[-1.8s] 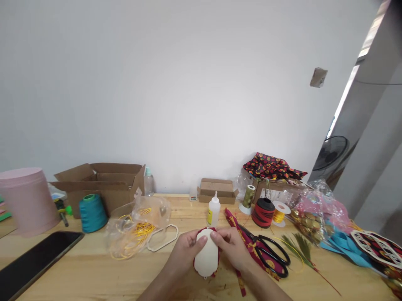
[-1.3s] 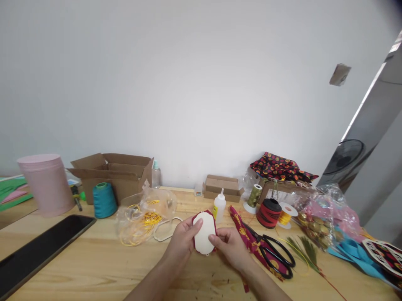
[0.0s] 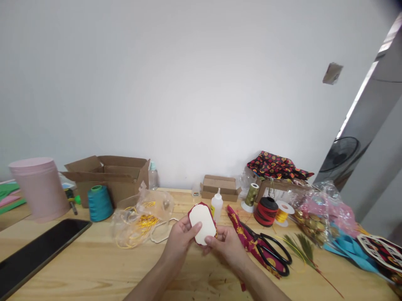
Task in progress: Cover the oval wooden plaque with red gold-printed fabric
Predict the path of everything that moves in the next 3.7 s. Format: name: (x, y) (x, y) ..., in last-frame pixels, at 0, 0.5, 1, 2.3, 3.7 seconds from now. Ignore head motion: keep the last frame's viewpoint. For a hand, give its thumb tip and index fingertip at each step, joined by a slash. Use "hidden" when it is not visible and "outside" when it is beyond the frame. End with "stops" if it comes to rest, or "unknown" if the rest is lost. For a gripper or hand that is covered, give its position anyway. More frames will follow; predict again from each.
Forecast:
oval wooden plaque with red gold-printed fabric: (202, 224) (202, 227) (202, 227) (206, 235) (213, 241)
left hand: (203, 221)/(205, 214) (200, 219)/(201, 207) (202, 220)/(203, 209) (206, 227)/(208, 219) (216, 241)/(219, 235)
right hand: (205, 239)/(200, 239) (198, 248)/(197, 249) (204, 237)/(203, 252) (208, 233)/(215, 244) (218, 220)/(218, 229)

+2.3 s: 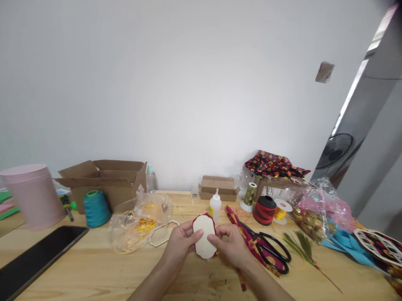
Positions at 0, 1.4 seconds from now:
oval wooden plaque with red gold-printed fabric: (205, 237) (212, 243)
left hand: (205, 229)/(207, 220) (215, 242)/(218, 236)
right hand: (208, 234)/(214, 245) (217, 221)/(217, 230)

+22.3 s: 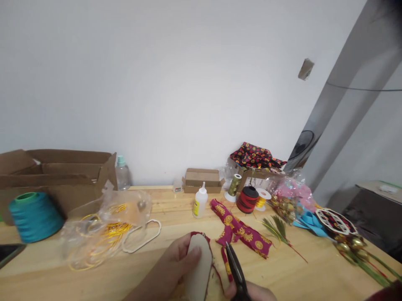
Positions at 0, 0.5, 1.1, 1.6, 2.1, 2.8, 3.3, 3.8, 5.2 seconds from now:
oval wooden plaque with red gold-printed fabric: (199, 268) (175, 253) (183, 255) (197, 243) (182, 224) (191, 226) (184, 224) stops
large black scissors: hidden hidden (220, 237) (225, 253) (223, 237) (222, 215) (213, 223) (214, 227) (216, 226)
left hand: (205, 245)/(207, 253) (188, 239)/(205, 243) (187, 230)/(195, 268) (190, 232)/(203, 238) (183, 227)/(178, 209) (199, 215)/(197, 214) (191, 220)/(192, 220) (188, 220)/(193, 224) (185, 222)/(192, 225)

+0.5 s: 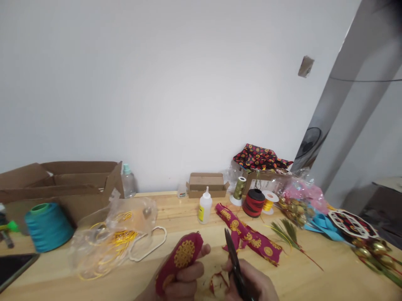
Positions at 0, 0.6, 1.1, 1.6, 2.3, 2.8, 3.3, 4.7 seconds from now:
oval wooden plaque with red gold-printed fabric: (180, 262) (189, 264) (202, 251) (187, 231) (195, 233) (189, 231) stops
large black scissors: hidden (226, 244) (232, 261) (229, 245) (227, 221) (218, 229) (219, 234) (222, 232)
left hand: (193, 247)/(211, 251) (192, 238)/(201, 278) (196, 239)/(209, 246) (188, 234)/(183, 216) (204, 222)/(202, 220) (195, 227)/(197, 226) (193, 227)/(197, 231) (190, 229)/(197, 232)

